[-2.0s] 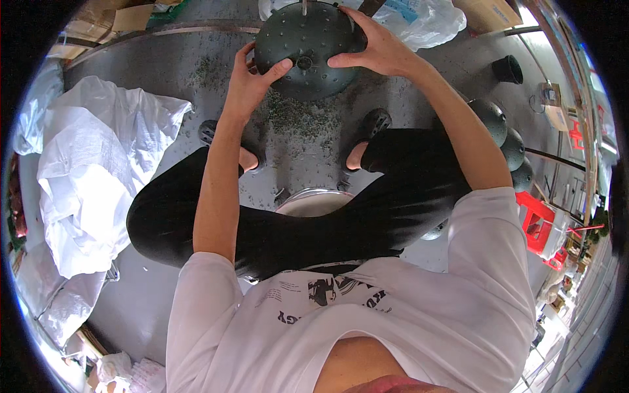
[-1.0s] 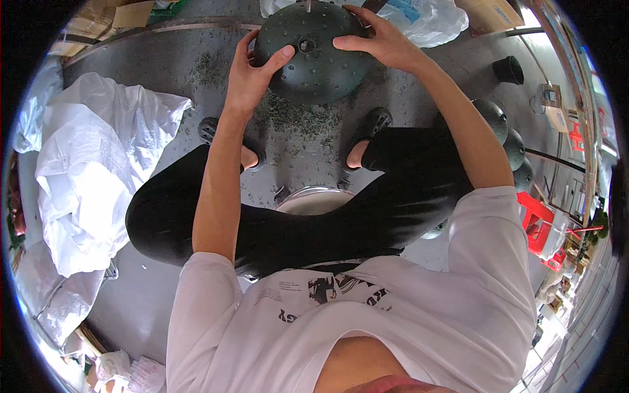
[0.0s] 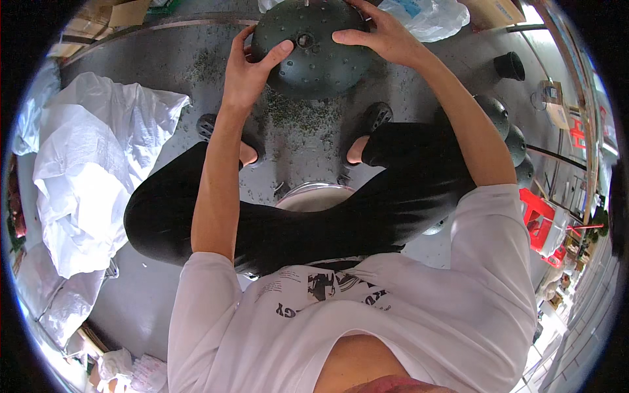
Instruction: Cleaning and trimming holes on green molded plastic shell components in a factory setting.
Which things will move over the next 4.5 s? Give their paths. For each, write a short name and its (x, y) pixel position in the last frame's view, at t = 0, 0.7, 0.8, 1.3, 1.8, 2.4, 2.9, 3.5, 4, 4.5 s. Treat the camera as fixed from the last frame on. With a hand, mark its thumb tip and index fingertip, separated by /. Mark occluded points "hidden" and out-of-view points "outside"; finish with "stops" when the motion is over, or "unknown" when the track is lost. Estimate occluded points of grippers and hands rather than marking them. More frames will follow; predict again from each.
left hand: (293, 48)/(253, 29) (292, 48)/(253, 31) (292, 47)/(253, 30) (292, 42)/(257, 30) (296, 47)/(257, 35) (282, 40)/(253, 46) (289, 41)/(252, 49) (269, 46)/(264, 50) (282, 52)/(248, 41) (293, 48)/(248, 32)
right hand: (333, 35)/(342, 3) (333, 36)/(347, 3) (333, 35)/(345, 2) (335, 31)/(340, 7) (336, 36)/(347, 4) (336, 56)/(351, 11) (333, 61)/(355, 6) (328, 47)/(349, 2) (329, 49)/outside (332, 42)/(350, 6)

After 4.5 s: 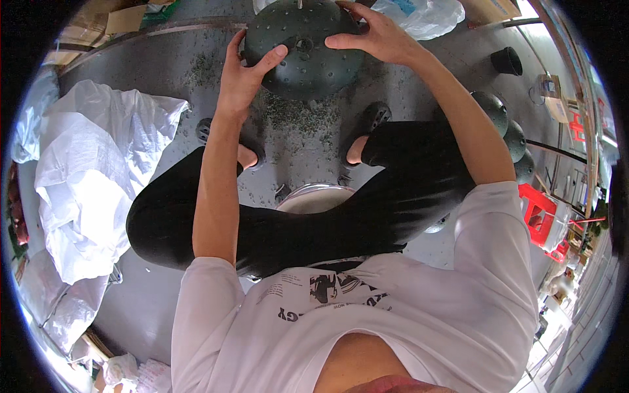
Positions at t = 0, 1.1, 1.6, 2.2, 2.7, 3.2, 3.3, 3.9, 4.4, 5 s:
green perforated plastic dome shell: (305, 49) (304, 51) (306, 52) (305, 54) (311, 38) (310, 58) (309, 57) (312, 59) (308, 50) (313, 53)
left hand: (288, 51)/(244, 36) (284, 49)/(247, 35) (287, 48)/(250, 36) (285, 48)/(248, 39) (282, 31)/(242, 22) (279, 51)/(251, 52) (272, 46)/(251, 53) (286, 47)/(256, 56) (269, 42)/(256, 47) (269, 46)/(266, 52)
right hand: (328, 43)/(344, 6) (325, 38)/(341, 7) (327, 39)/(340, 8) (327, 38)/(339, 9) (331, 10)/outside (331, 55)/(341, 14) (331, 56)/(344, 13) (335, 68)/(339, 13) (329, 55)/(344, 4) (337, 25)/(347, 9)

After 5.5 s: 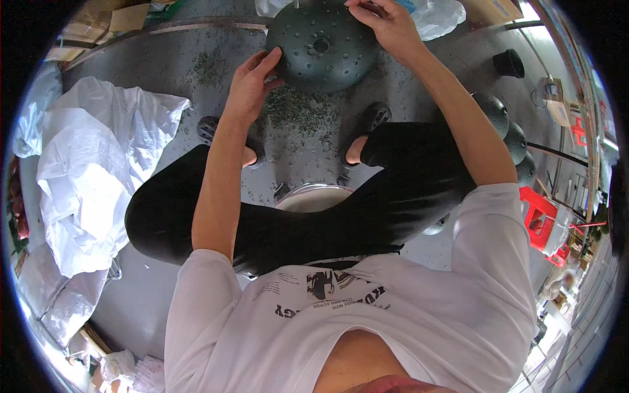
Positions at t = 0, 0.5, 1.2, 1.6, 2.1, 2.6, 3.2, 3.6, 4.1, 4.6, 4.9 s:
green perforated plastic dome shell: (321, 45) (311, 47) (314, 55) (322, 56) (323, 57) (321, 57) (321, 57) (321, 57) (377, 56) (532, 106) (562, 193)
left hand: (273, 48)/(280, 49) (262, 45)/(255, 39) (268, 51)/(273, 30) (285, 69)/(278, 32) (292, 81)/(279, 32) (290, 73)/(279, 32) (289, 73)/(279, 34) (291, 77)/(280, 35) (350, 74)/(337, 33) (470, 103)/(497, 57) (515, 165)/(549, 121)
right hand: (350, 8)/(347, 3) (343, 17)/(335, 17) (343, 27)/(334, 18) (349, 59)/(335, 13) (350, 61)/(336, 14) (352, 59)/(336, 13) (350, 63)/(336, 13) (351, 67)/(337, 14) (408, 63)/(389, 17) (522, 146)/(554, 106) (533, 212)/(579, 184)

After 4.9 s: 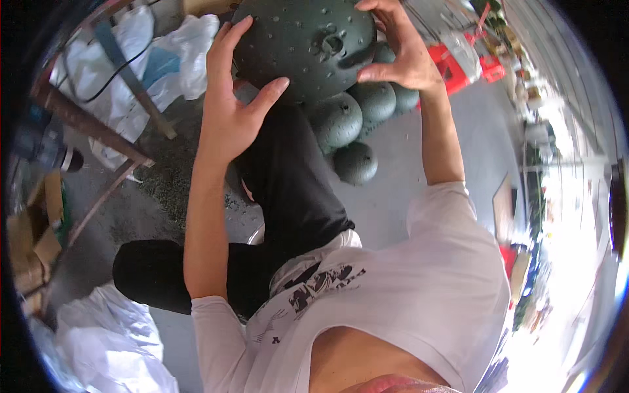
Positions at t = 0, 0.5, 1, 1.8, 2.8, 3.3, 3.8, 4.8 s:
green perforated plastic dome shell: (305, 44) (396, 169) (358, 161) stops
green plastic dome shell: hidden hidden hidden hidden hidden hidden outside (155, 187)
left hand: (282, 82)/(252, 27) (395, 180)/(393, 146) (354, 194)/(353, 176) (166, 217)/(165, 214) (215, 224)/(200, 219) (195, 223)/(182, 216) (158, 168)/(142, 132) (148, 199)/(147, 192)
right hand: (354, 79)/(355, 5) (417, 182)/(415, 156) (358, 166)/(371, 161) (361, 109)/(365, 110) unknown

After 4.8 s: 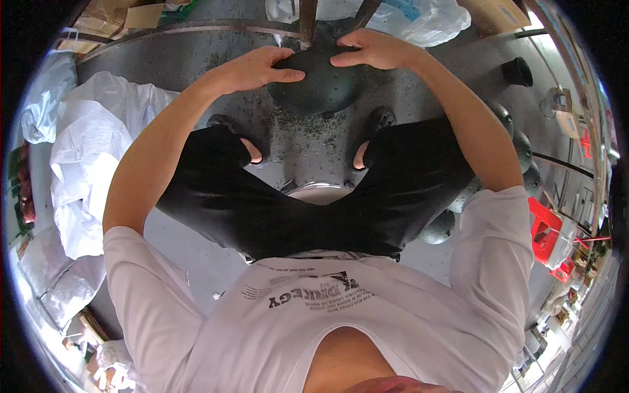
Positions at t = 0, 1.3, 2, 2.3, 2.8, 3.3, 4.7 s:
green plastic dome shell: (316, 77) (307, 53) (307, 55) (306, 56) (305, 56) (306, 59) (307, 64)
left hand: (302, 79)/(303, 71) (297, 40)/(301, 36) (298, 36)/(298, 37) (296, 36)/(297, 36) (297, 36)/(296, 40) (296, 33)/(297, 38) (290, 64)/(298, 40)
right hand: (332, 62)/(337, 47) (318, 19)/(331, 31) (318, 15)/(328, 28) (318, 15)/(336, 30) (318, 15)/(329, 32) (318, 12)/(327, 30) (319, 44)/(322, 41)

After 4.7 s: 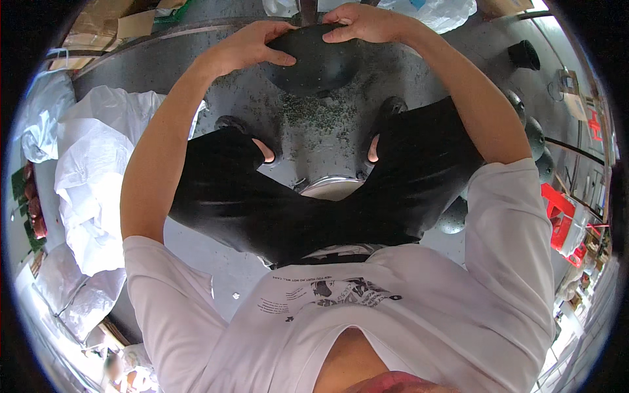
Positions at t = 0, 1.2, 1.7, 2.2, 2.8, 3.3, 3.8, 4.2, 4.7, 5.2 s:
green plastic dome shell: (313, 60) (314, 61) (317, 83) (323, 88) (316, 70) (310, 65) (309, 59) (312, 62) (304, 52) (303, 49)
left hand: (296, 62)/(301, 35) (291, 59)/(301, 46) (307, 75)/(312, 58) (326, 77)/(331, 63) (291, 77)/(302, 58) (274, 79)/(277, 53) (276, 71)/(265, 43) (298, 63)/(286, 31) (279, 49)/(266, 24) (289, 45)/(278, 26)
right hand: (325, 39)/(327, 34) (336, 47)/(329, 38) (331, 61)/(331, 52) (330, 61)/(332, 53) (370, 41)/(350, 16) (349, 36)/(345, 31) (342, 32)/(332, 32) (329, 31)/(318, 23) (328, 35)/(329, 30) (330, 33)/(330, 29)

